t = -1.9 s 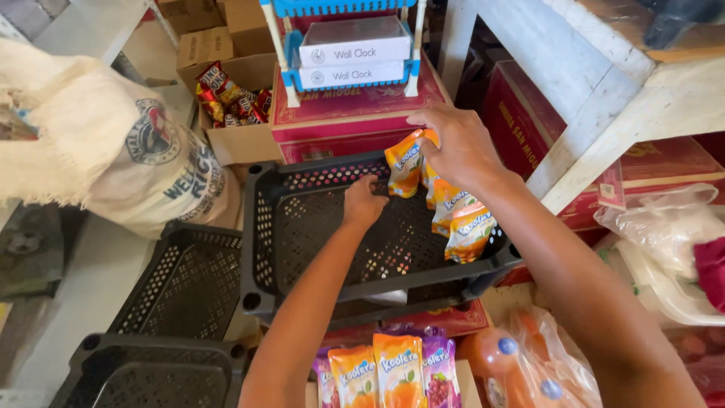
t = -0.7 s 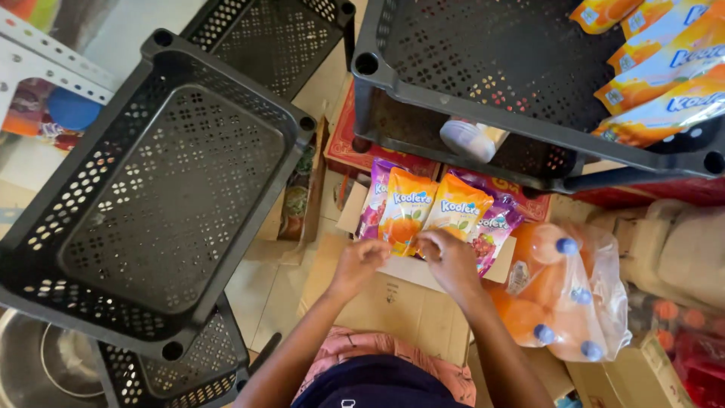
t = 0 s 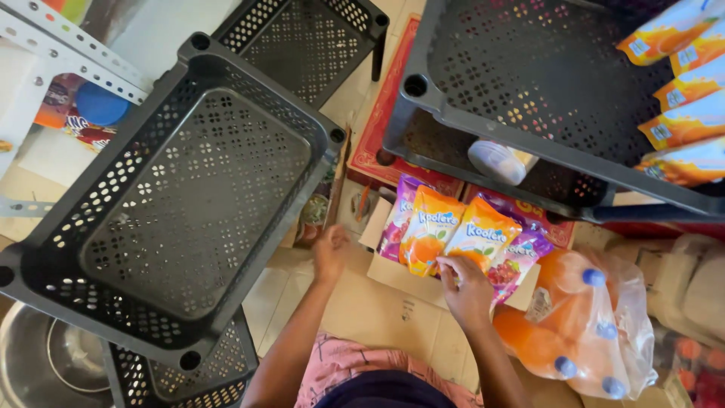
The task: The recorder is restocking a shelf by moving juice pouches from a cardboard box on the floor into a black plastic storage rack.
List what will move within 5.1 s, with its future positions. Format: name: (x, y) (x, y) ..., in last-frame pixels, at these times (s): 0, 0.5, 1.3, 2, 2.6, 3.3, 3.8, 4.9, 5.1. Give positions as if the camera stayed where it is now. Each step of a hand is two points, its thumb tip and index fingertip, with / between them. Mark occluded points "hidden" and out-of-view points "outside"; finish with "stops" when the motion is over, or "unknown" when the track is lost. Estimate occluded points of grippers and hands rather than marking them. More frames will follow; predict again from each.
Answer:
orange Koolers juice pouch: (361, 202) (365, 198) (310, 252) (329, 274) (372, 277) (451, 280) (542, 311) (676, 278) outside
left hand: (347, 242)/(344, 226) (374, 205)/(352, 186) (304, 247)/(301, 232) (325, 299)/(317, 268) (352, 294)/(349, 261) (431, 268)/(437, 257) (508, 276)/(519, 265) (572, 232)/(567, 228) (612, 140)/(608, 137)
right hand: (443, 266)/(441, 258) (444, 272)/(441, 262) (321, 297)/(332, 243) (332, 292)/(322, 270) (389, 286)/(382, 267) (468, 300)/(461, 297) (570, 301)/(567, 277) (707, 271)/(711, 271) outside

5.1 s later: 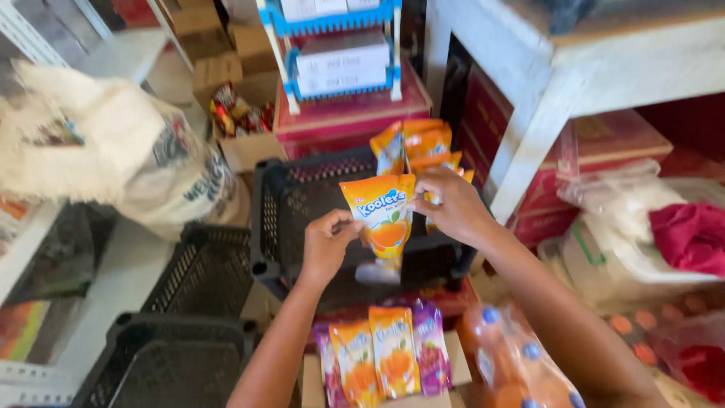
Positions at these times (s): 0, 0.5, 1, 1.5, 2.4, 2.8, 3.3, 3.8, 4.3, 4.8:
orange Koolers juice pouch: (382, 215) (376, 171) (380, 174) (387, 169) (390, 168) (390, 166) (387, 211) stops
left hand: (360, 224)/(360, 223) (362, 184)/(360, 183) (370, 184)/(366, 188) (376, 177)/(372, 179) (387, 193)/(381, 185) (383, 192)/(379, 180) (361, 210)/(357, 197) (370, 352)/(370, 343) (378, 390)/(367, 363) (377, 391)/(368, 367)
right hand: (410, 204)/(421, 197) (399, 157)/(402, 150) (394, 153)/(397, 146) (396, 142)/(395, 142) (399, 141)/(399, 142) (404, 133)/(405, 133) (409, 164)/(405, 158) (409, 334)/(405, 329) (406, 347)/(412, 328) (397, 350)/(401, 352)

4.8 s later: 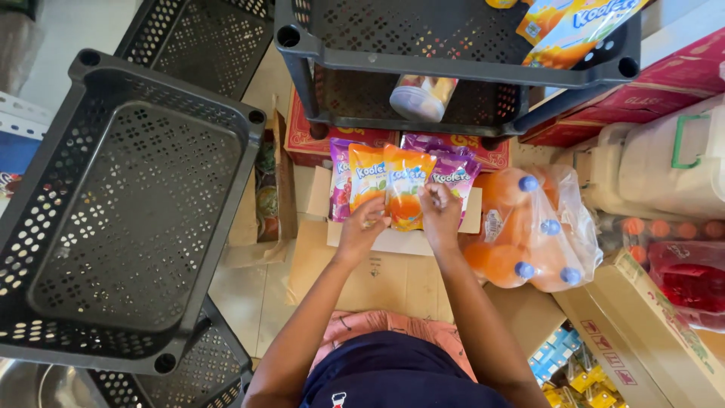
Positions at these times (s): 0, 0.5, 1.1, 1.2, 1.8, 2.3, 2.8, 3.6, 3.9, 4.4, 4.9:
orange Koolers juice pouch: (408, 188) (397, 224) (410, 232) (410, 231) (418, 233) (442, 226) (444, 220) (506, 60) outside outside outside
left hand: (388, 221)/(384, 198) (382, 206)/(387, 201) (404, 222)/(410, 216) (395, 215)/(400, 210) (401, 220)/(408, 211) (414, 242)/(415, 219) (418, 225)/(420, 213) (466, 57)/(458, 56) outside outside outside
right hand: (421, 189)/(423, 192) (418, 228)/(423, 215) (427, 238)/(437, 248) (422, 243)/(420, 230) (442, 244)/(457, 208) (473, 221)/(469, 216) (477, 215)/(473, 203) (547, 58)/(554, 56) outside outside outside

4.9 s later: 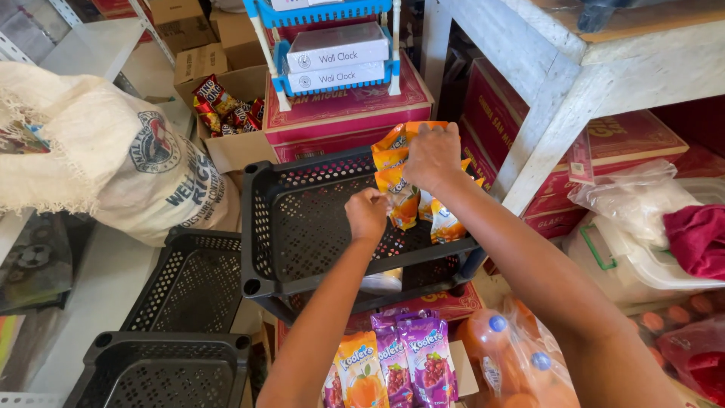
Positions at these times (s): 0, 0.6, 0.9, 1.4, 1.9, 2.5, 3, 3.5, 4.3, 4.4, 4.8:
orange Koolers juice pouch: (361, 369) (361, 369) (361, 369) (361, 369) (361, 369) (342, 370) (338, 375) (342, 386) outside outside outside
left hand: (385, 196)/(386, 197) (393, 207)/(385, 201) (391, 212)/(382, 206) (372, 246)/(371, 239) (345, 386)/(342, 375) (344, 401)/(336, 380) (348, 401)/(341, 382) (336, 395)/(322, 375) outside/(374, 403) outside/(365, 396) outside/(378, 407)
right hand: (415, 163)/(421, 157) (429, 146)/(427, 146) (454, 163)/(450, 163) (419, 270)/(424, 267) (395, 387)/(390, 374) (375, 381)/(378, 361) (351, 371)/(359, 368) (360, 378)/(358, 376) (397, 405)/(391, 399) (400, 407)/(396, 402) outside/(410, 402)

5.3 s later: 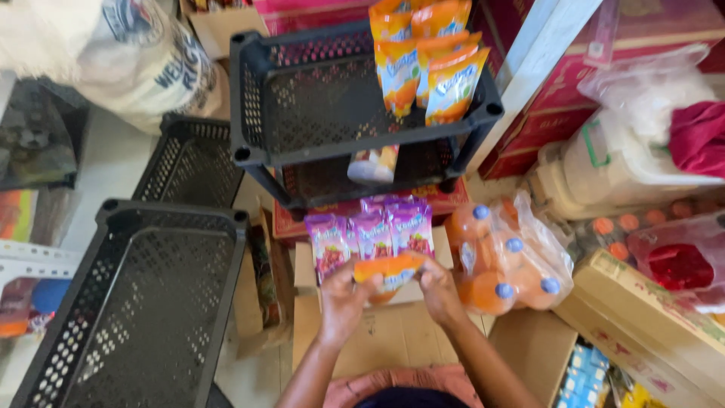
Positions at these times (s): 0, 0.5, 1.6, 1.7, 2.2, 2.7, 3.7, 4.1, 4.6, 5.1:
orange Koolers juice pouch: (387, 275) (381, 275) (396, 122) (397, 97) (392, 97) (397, 102) (400, 99) (408, 96) stops
left hand: (380, 280)/(380, 272) (373, 270)/(372, 260) (375, 128)/(373, 129) (377, 104)/(370, 105) (375, 102)/(374, 107) (386, 106)/(383, 113) (399, 114)/(388, 108) (409, 128)/(396, 108) (403, 135)/(390, 120) (407, 135)/(394, 120)
right hand: (416, 278)/(406, 256) (406, 279)/(409, 275) (433, 110)/(446, 110) (430, 90)/(442, 86) (419, 87)/(425, 86) (457, 82)/(455, 79) (458, 72)/(465, 63) (454, 62)/(467, 55) (465, 105)/(477, 111) (429, 133)/(441, 129)

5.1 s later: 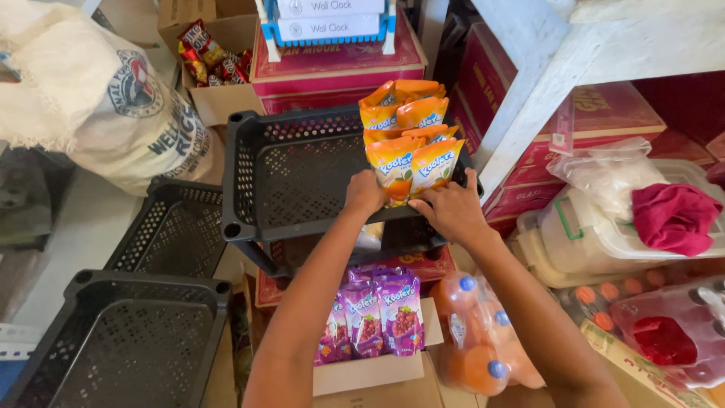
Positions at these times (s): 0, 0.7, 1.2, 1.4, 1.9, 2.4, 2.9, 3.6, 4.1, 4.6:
purple grape Koolers juice pouch: (401, 315) (401, 315) (401, 315) (401, 315) (402, 314) (411, 341) (412, 344) (402, 325) (359, 298) (297, 278)
left hand: (392, 203)/(380, 188) (359, 229)/(355, 215) (349, 379)/(348, 369) (347, 375)/(349, 367) (340, 362)/(343, 355) (359, 356)/(359, 336) (386, 344)/(389, 332) (384, 325)/(380, 325) (345, 296)/(344, 281) (271, 274)/(276, 267)
right hand: (413, 203)/(423, 199) (443, 268)/(441, 264) (415, 338)/(414, 332) (419, 307)/(423, 290) (407, 297)/(410, 288) (423, 354)/(418, 340) (419, 364)/(417, 338) (419, 326)/(417, 323) (386, 297)/(386, 294) (388, 282)/(380, 292)

